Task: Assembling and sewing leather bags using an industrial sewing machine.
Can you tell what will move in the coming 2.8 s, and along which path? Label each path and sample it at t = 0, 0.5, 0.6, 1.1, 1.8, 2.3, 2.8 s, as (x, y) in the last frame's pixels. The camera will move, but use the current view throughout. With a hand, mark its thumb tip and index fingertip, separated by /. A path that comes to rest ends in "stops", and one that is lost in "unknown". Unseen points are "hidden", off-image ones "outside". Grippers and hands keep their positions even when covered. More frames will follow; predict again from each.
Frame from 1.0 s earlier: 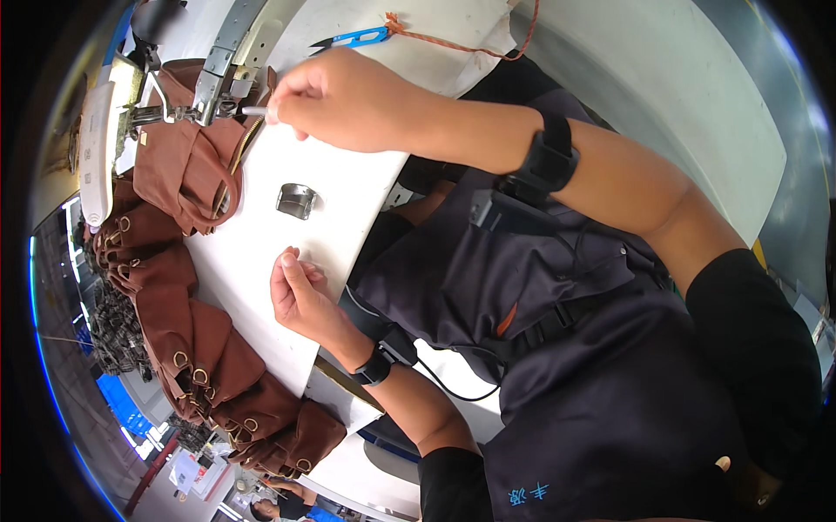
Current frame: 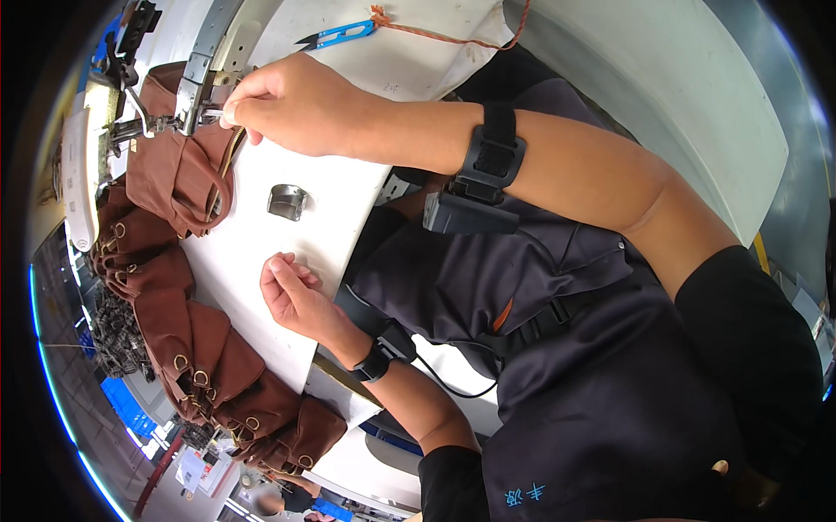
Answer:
thin white stick tool: (216, 114) (216, 121) (222, 121) (252, 186) (293, 253) (242, 145) (230, 119)
right hand: (234, 118)/(232, 130) (239, 120)/(236, 131) (245, 121)/(243, 132) (269, 181)/(274, 182) (304, 247)/(314, 239) (269, 153)/(275, 157) (246, 124)/(244, 134)

